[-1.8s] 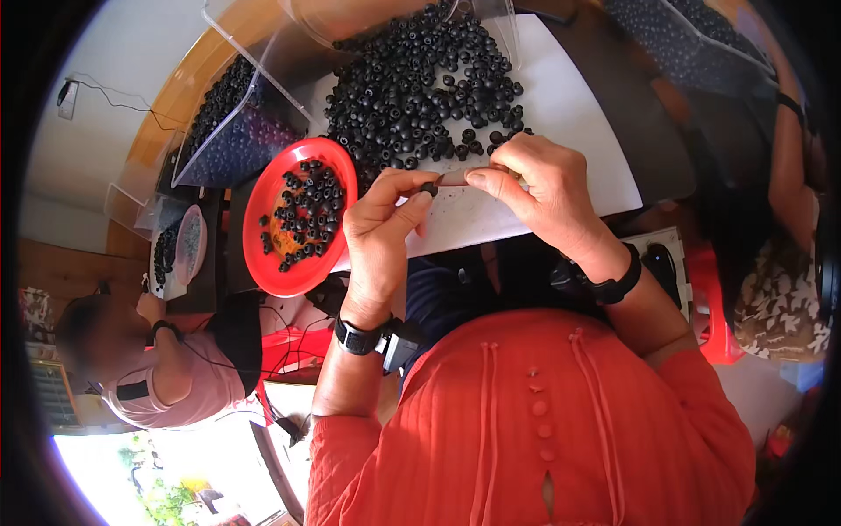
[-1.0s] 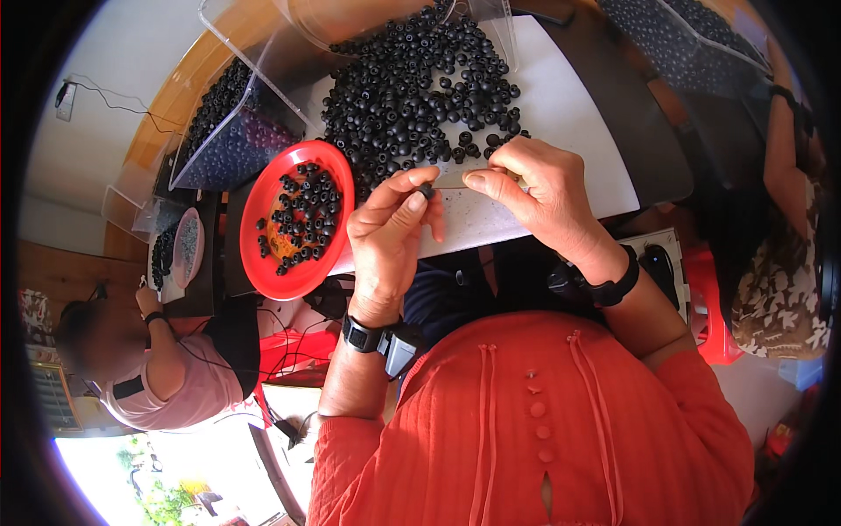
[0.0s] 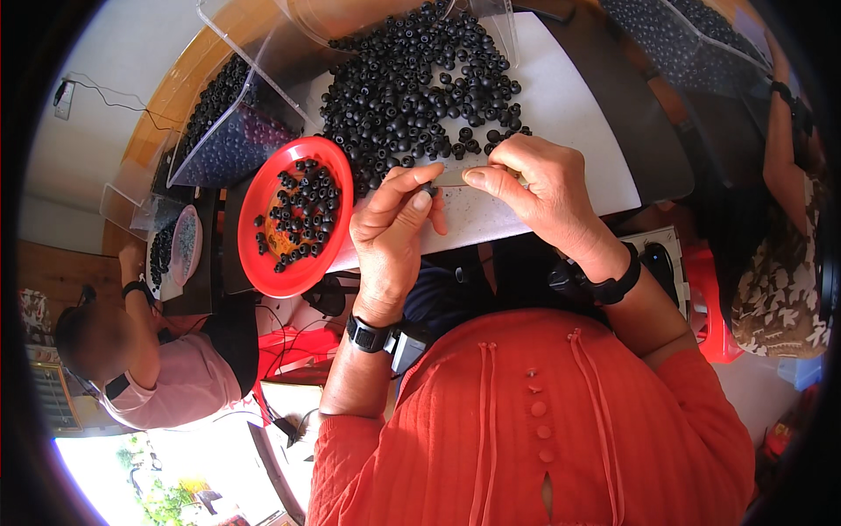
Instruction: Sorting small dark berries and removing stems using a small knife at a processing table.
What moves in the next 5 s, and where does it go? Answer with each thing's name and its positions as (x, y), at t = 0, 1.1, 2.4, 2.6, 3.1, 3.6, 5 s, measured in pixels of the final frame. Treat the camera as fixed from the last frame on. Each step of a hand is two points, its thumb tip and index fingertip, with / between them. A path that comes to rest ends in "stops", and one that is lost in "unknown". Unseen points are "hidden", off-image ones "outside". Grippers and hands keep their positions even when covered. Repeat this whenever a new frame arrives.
small knife with pale yellow handle: (460, 176) (456, 184) (464, 169) (463, 170) (461, 170) (460, 172) (452, 209)
left hand: (428, 196)/(435, 165) (424, 195)/(433, 174) (401, 183)/(400, 174) (400, 192)/(400, 183) (402, 188)/(397, 182) (390, 178)/(393, 173) (403, 205)/(400, 192)
right hand: (468, 177)/(505, 177) (467, 182)/(508, 184) (479, 167)/(504, 171) (477, 169)/(504, 170) (475, 171)/(505, 171) (473, 173)/(506, 173) (466, 202)/(479, 194)

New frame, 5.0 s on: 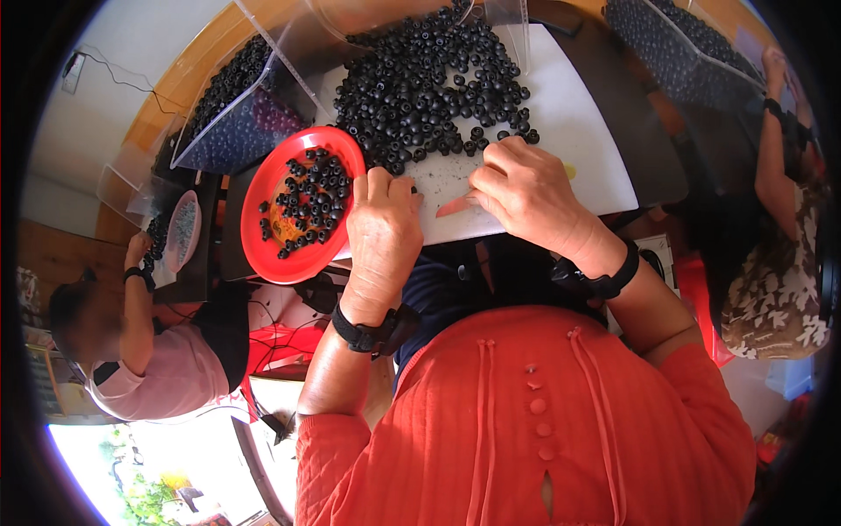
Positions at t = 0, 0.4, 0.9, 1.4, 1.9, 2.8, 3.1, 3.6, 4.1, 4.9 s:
small knife with pale yellow handle: (460, 204) (451, 199) (472, 174) (488, 160) (471, 160) (488, 172) (442, 204) (501, 184) (501, 158) (484, 160)
right hand: (473, 198)/(487, 191) (465, 196)/(474, 187) (488, 176)/(498, 170) (499, 162)/(507, 156) (483, 166)/(491, 165) (504, 173)/(513, 171) (460, 194)/(469, 193) (514, 181)/(527, 179) (517, 162)/(528, 160) (495, 171)/(505, 165)

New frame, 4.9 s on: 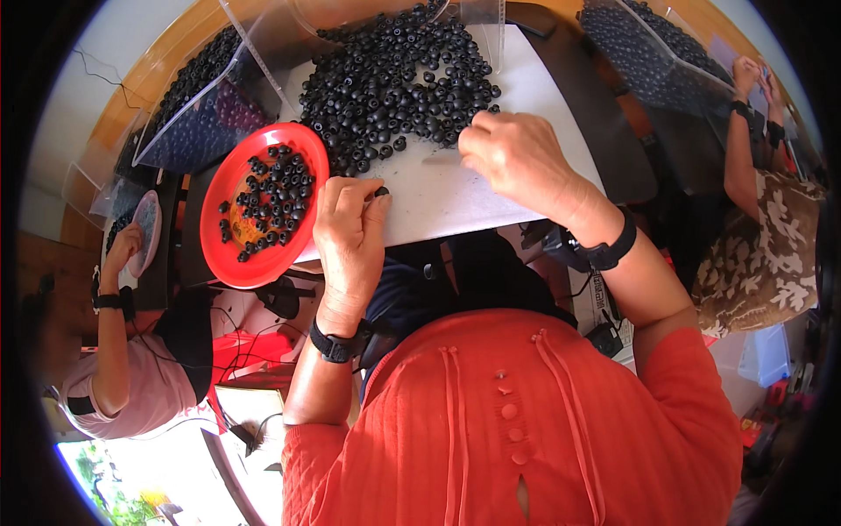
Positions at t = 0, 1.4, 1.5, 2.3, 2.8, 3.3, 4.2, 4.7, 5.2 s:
small knife with pale yellow handle: (452, 158) (482, 165) (483, 150) (424, 167) (495, 156) (472, 122) (430, 146) stops
small dark berry: (381, 192) (385, 195) (386, 196) (383, 195) (387, 201) (411, 144) (406, 159) stops
left hand: (381, 202)/(379, 187) (383, 206)/(381, 187) (384, 208)/(383, 189) (378, 206)/(377, 187) (385, 209)/(385, 193) (400, 152)/(408, 135) (396, 162)/(406, 143) stops
right hand: (463, 169)/(474, 163) (494, 164)/(505, 161) (496, 151)/(507, 149) (437, 168)/(450, 164) (507, 160)/(520, 157) (487, 127)/(488, 126) (435, 144)/(467, 152) (426, 152)/(466, 159) (425, 155)/(467, 162)

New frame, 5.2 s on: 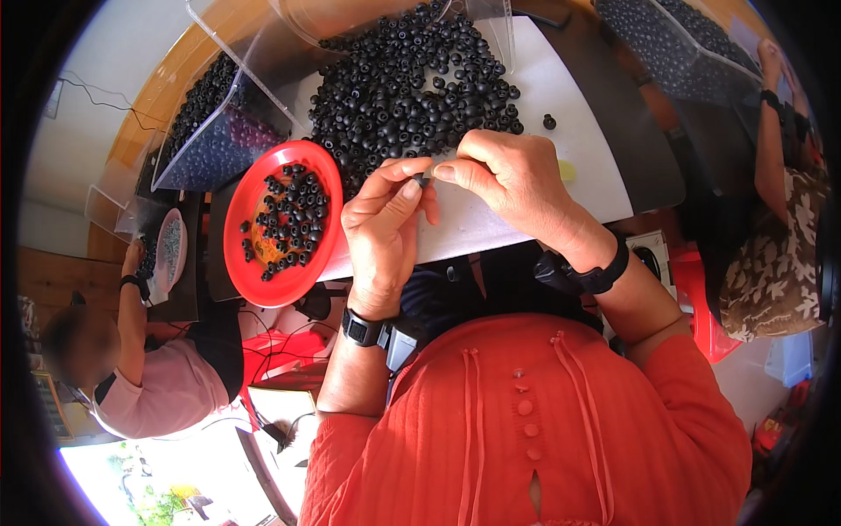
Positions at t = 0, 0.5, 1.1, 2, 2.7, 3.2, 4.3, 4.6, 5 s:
small knife with pale yellow handle: (438, 162) (436, 172) (437, 162) (435, 168) (439, 210) (472, 215) (529, 195) (531, 195) (512, 163)
small dark berry: (549, 122) (549, 122) (549, 122) (549, 122) (549, 122) (541, 123) (463, 156) (444, 198) (437, 199)
left hand: (412, 183)/(422, 158) (415, 182)/(426, 162) (413, 181)/(424, 158) (411, 183)/(424, 163) (361, 163)/(360, 145) (520, 123)/(540, 116) (455, 167)/(467, 143) (436, 205)/(444, 191) (435, 207)/(440, 193)
right hand: (437, 171)/(482, 175) (435, 178)/(480, 179) (436, 168)/(480, 171) (434, 174)/(476, 175) (444, 211)/(480, 200) (472, 217)/(502, 204) (556, 196)/(543, 183) (558, 189)/(552, 181) (525, 152)/(536, 152)

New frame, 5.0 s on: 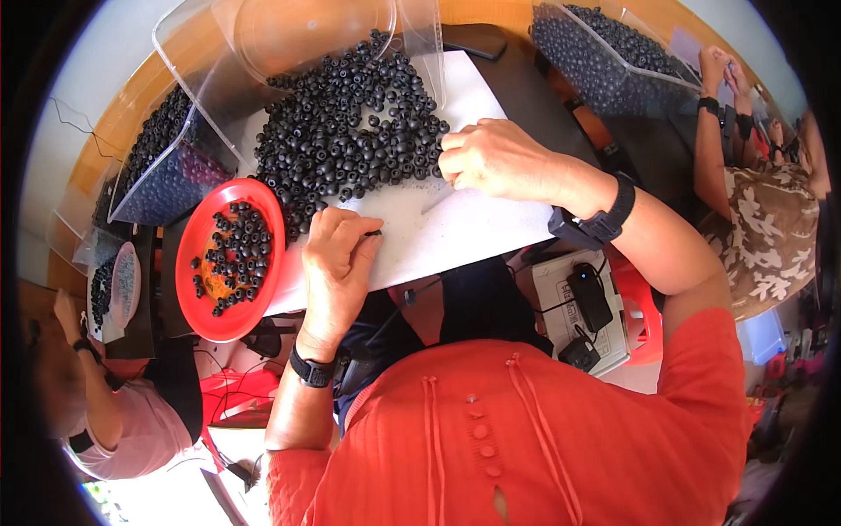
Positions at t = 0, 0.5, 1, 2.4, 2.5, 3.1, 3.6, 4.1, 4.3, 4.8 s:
small knife with pale yellow handle: (445, 195) (475, 131) (514, 189) (438, 238) (438, 237) (446, 240) (437, 209) (433, 173) (448, 184) (455, 174)
left hand: (373, 241)/(376, 227) (376, 242)/(369, 221) (391, 245)/(382, 223) (368, 243)/(362, 222) (368, 243)/(362, 222) (366, 240)/(361, 229) (368, 239)/(364, 235) (382, 246)/(370, 236) (380, 245)/(367, 234) (372, 237)/(364, 230)
right hand: (457, 183)/(468, 182) (480, 148)/(487, 138) (508, 164)/(498, 138) (475, 245)/(450, 229) (474, 245)/(449, 228) (466, 247)/(471, 238) (452, 207)/(466, 201) (446, 170)/(459, 164) (466, 183)/(477, 179) (472, 165)/(481, 161)

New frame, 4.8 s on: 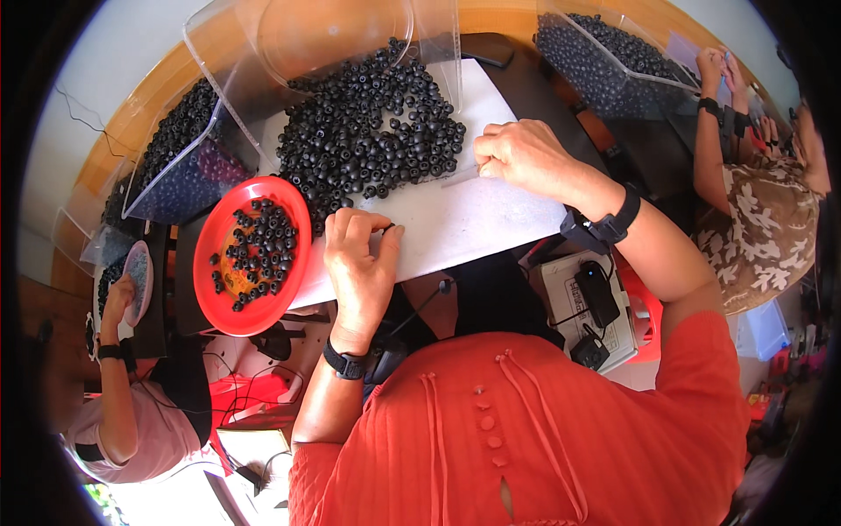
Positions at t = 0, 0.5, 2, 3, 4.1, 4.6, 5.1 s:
small knife with pale yellow handle: (468, 175) (477, 190) (400, 194) (401, 199) (404, 189) (413, 187) (425, 197)
small dark berry: (390, 227) (386, 226) (386, 207) (386, 212) (294, 224) hidden hidden
left hand: (391, 234)/(384, 227) (367, 234)/(374, 222) (375, 210)/(385, 189) (373, 215)/(384, 192) (287, 232)/(292, 209) (363, 214)/(365, 200) (377, 211)/(377, 200)
right hand: (484, 166)/(492, 163) (499, 189)/(507, 184) (404, 198)/(426, 194) (399, 204)/(442, 211) (406, 190)/(436, 196) (419, 191)/(433, 195) (437, 199)/(442, 200)

